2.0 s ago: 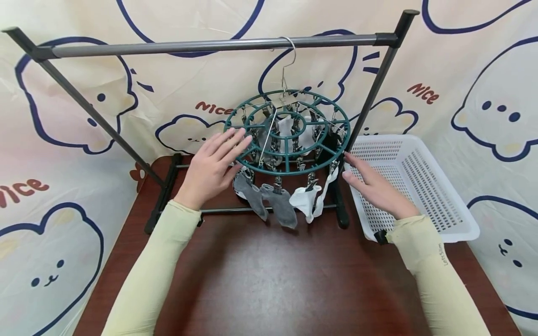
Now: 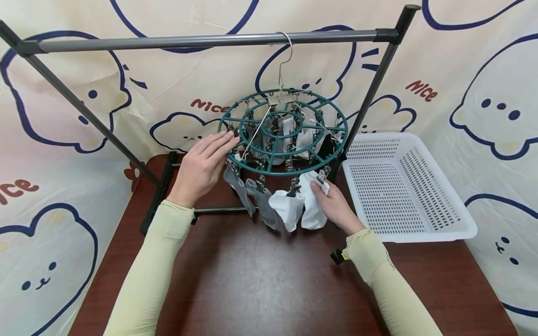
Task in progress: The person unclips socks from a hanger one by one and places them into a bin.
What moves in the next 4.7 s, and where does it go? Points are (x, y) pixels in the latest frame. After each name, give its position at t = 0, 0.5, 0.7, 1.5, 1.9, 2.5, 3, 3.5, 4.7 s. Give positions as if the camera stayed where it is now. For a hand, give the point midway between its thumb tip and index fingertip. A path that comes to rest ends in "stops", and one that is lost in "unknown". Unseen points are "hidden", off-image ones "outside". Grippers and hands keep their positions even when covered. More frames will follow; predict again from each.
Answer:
white sock: (313, 201) (313, 201) (312, 201) (312, 199) (314, 205) (309, 208) (309, 209) (310, 210) (311, 216)
left hand: (228, 146) (227, 148) (226, 148) (307, 207) (308, 184) (313, 176) stops
right hand: (306, 181) (303, 189) (302, 197) (304, 204) (300, 204) (297, 200) (297, 201) (297, 196) (297, 205)

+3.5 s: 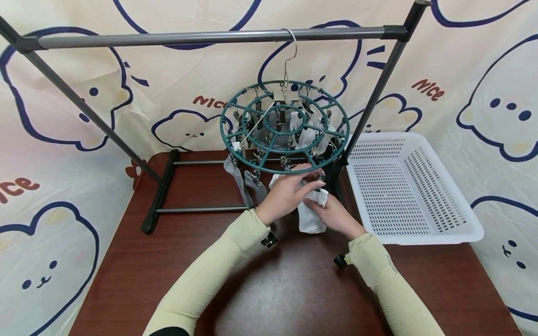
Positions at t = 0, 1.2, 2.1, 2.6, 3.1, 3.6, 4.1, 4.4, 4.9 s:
white sock: (312, 210) (313, 216) (342, 212) (371, 184) (390, 163) (387, 164) (374, 175) (371, 175) (364, 178)
right hand: (299, 196) (299, 205) (336, 206) (362, 173) (381, 151) (378, 149) (366, 158) (362, 157) (358, 163)

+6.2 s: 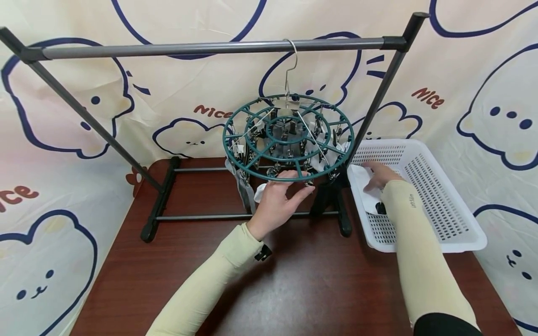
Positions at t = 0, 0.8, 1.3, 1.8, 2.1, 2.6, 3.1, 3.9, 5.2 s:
white sock: (260, 193) (260, 193) (260, 193) (260, 193) (260, 193) (260, 193) (260, 193) (260, 193) (304, 214)
left hand: (306, 183) (307, 184) (302, 191) (286, 204) (248, 173) (245, 170) (249, 173) (259, 178) (284, 181)
right hand: (358, 177) (357, 181) (358, 181) (359, 176) (360, 176) (357, 173) (355, 178) (316, 206) (296, 211)

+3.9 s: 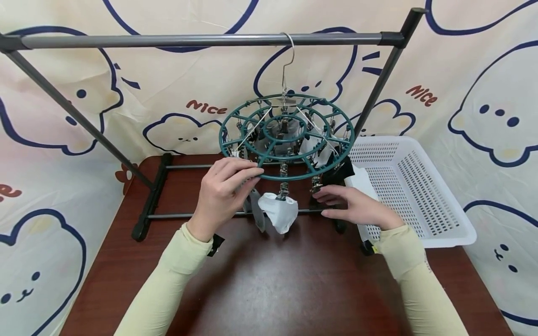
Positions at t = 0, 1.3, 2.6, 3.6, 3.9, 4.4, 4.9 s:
white sock: (279, 212) (306, 214) (315, 219) (314, 222) (314, 222) (317, 228) (327, 229)
left hand: (255, 176) (282, 179) (303, 191) stops
right hand: (312, 203) (291, 209) (294, 210) (292, 209) (292, 211) (291, 214) (303, 218)

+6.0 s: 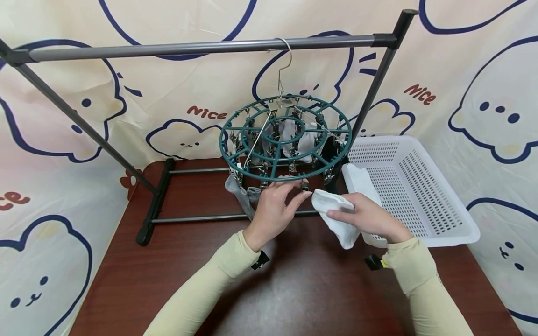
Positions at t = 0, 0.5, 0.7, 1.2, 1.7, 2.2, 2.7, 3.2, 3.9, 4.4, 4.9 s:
white sock: (337, 217) (350, 198) (359, 194) (386, 176) (398, 174) (398, 177) (394, 185) (387, 187) stops
right hand: (322, 213) (339, 196) (348, 191) (373, 168) (383, 161) (382, 161) (380, 171) (373, 173) (375, 170) stops

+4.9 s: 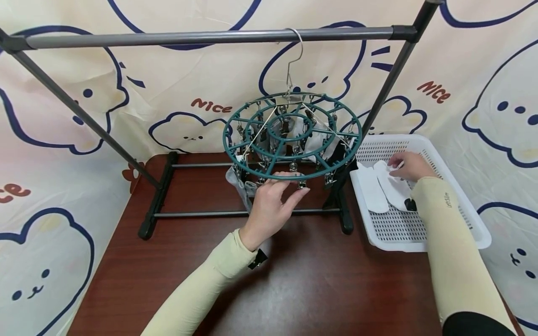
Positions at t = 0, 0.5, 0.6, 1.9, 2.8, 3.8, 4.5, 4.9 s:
white sock: (394, 186) (393, 185) (392, 185) (393, 184) (397, 184) (406, 199) stops
left hand: (300, 185) (299, 185) (299, 185) (298, 184) (298, 186) (252, 178) (245, 167) (232, 159)
right hand: (385, 170) (383, 175) (384, 176) (380, 180) (381, 169) (359, 173) (352, 169) (347, 173)

